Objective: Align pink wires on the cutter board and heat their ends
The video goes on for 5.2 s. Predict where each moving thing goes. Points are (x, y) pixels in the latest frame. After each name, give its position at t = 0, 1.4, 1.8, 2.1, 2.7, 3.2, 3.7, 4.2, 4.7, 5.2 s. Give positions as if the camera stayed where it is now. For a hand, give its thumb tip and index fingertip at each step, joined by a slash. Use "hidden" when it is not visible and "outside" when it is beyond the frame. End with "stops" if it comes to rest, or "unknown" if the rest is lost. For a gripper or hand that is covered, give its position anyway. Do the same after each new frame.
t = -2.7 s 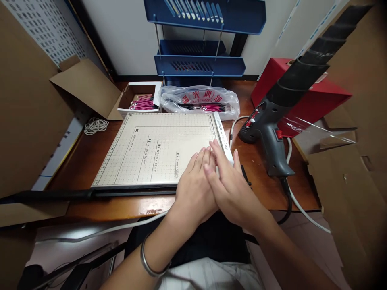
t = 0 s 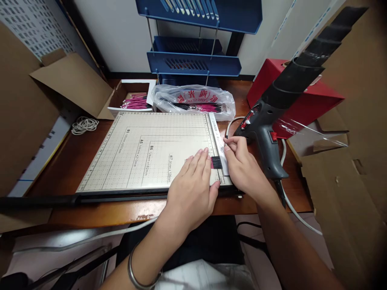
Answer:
black and grey heat gun: (270, 106) (270, 106) (270, 106) (270, 106) (270, 106) (270, 106) (269, 109) (269, 109) (275, 105) (264, 115)
left hand: (218, 181)/(211, 157) (217, 181)/(210, 157) (216, 181)/(211, 156) (217, 180)/(211, 157) (216, 180)/(211, 157) (215, 180)/(211, 157) (217, 180)/(210, 151) (197, 173)/(187, 146) (195, 174)/(185, 148) (195, 172)/(183, 147)
right hand: (225, 146)/(223, 143) (219, 160)/(220, 143) (217, 159)/(220, 143) (221, 159)/(220, 143) (224, 151)/(218, 140) (218, 156)/(212, 150) (257, 147)/(267, 127) (262, 149)/(274, 126) (307, 107)/(266, 120) (279, 113)/(250, 106)

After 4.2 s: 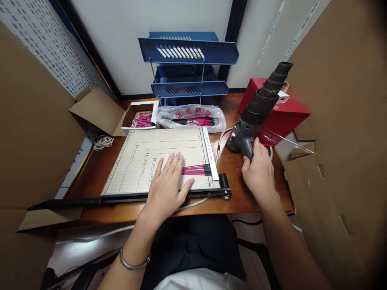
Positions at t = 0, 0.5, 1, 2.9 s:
black and grey heat gun: (250, 125) (249, 124) (247, 129) (320, 124)
left hand: (192, 179)/(184, 157) (190, 180)/(182, 159) (190, 179)/(181, 158) (180, 174)/(176, 180)
right hand: (247, 158)/(256, 138) (268, 128)/(245, 135) (257, 129)/(236, 122) (280, 139)/(273, 133)

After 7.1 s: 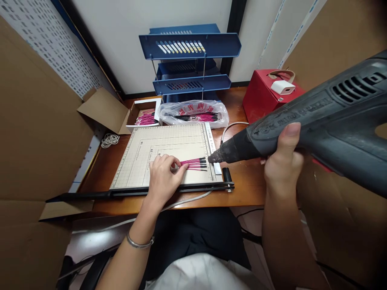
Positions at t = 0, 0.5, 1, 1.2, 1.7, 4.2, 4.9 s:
black and grey heat gun: hidden (316, 118) (318, 112) (308, 108) (303, 102) (236, 132) (242, 119)
left hand: (185, 165)/(179, 169) (175, 163)/(162, 178) (174, 161)/(166, 171) (177, 168)/(175, 161) (182, 176)/(178, 159) (243, 160)/(246, 162) (198, 164)/(194, 159)

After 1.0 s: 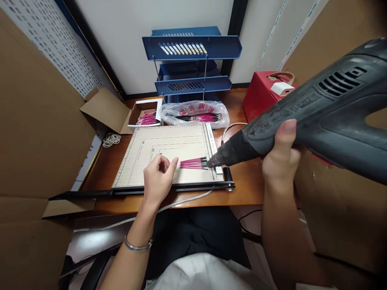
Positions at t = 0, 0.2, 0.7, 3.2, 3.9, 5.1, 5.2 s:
black and grey heat gun: (316, 113) (307, 109) (302, 103) (237, 132) (243, 119) stops
left hand: (175, 161)/(168, 171) (179, 167)/(176, 160) (183, 175)/(180, 158) (243, 160)/(246, 162) (199, 163)/(195, 159) (199, 165)/(196, 172) (197, 168)/(194, 172)
right hand: (282, 123)/(273, 116) (274, 115)/(261, 119) (274, 110)/(262, 110) (258, 115)/(236, 115) (256, 119)/(236, 107) (201, 162)/(203, 167) (198, 163)/(203, 167)

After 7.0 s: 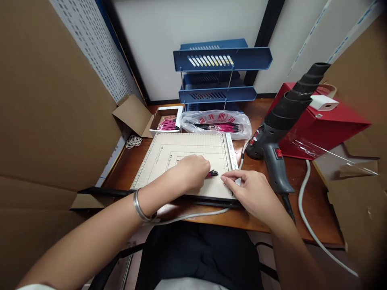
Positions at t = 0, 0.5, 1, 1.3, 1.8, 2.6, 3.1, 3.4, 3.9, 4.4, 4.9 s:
bunch of pink wires with black tips: (209, 173) (168, 120) hidden hidden hidden hidden hidden hidden hidden hidden hidden
bunch of pink wires with black tips: hidden hidden hidden hidden hidden hidden hidden hidden (221, 115) (215, 171) (217, 173)
left hand: (198, 178)/(201, 179) (163, 135)/(163, 135) (166, 130)/(167, 128) (169, 129)/(171, 129) (169, 128)/(170, 132) (233, 131)/(231, 130) (234, 130)/(230, 128) (234, 128)/(230, 127) (224, 115)/(227, 116) (210, 173)/(211, 176) (216, 176)/(217, 175)
right hand: (224, 177)/(221, 181) (228, 179)/(226, 184) (231, 181)/(230, 186) (231, 183)/(231, 188) (230, 186)/(229, 190) (227, 189)/(224, 190) (229, 190)/(226, 190) (230, 190)/(227, 191) (232, 188)/(229, 188) (237, 183)/(236, 183) (227, 176)/(226, 173)

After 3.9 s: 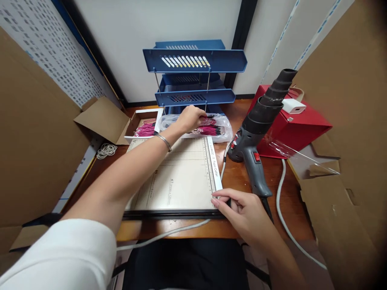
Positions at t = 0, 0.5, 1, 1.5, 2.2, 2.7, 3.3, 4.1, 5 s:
bunch of pink wires with black tips: (202, 118) (197, 180) (199, 183) (199, 184) (196, 182) (195, 182) (196, 181) (199, 182) (203, 183)
left hand: (205, 119)/(208, 120) (192, 183)/(194, 186) (198, 187)/(199, 185) (210, 203)/(202, 182) (211, 206)/(201, 180) (209, 206)/(201, 183) (210, 205)/(204, 181) (219, 210)/(206, 182) (219, 206)/(203, 176)
right hand: (213, 199)/(211, 199) (218, 193)/(218, 191) (209, 186)/(208, 182) (212, 183)/(209, 183) (212, 179)/(208, 181) (206, 175)/(201, 176) (210, 179)/(209, 181) (216, 184)/(213, 185) (212, 170)/(209, 173)

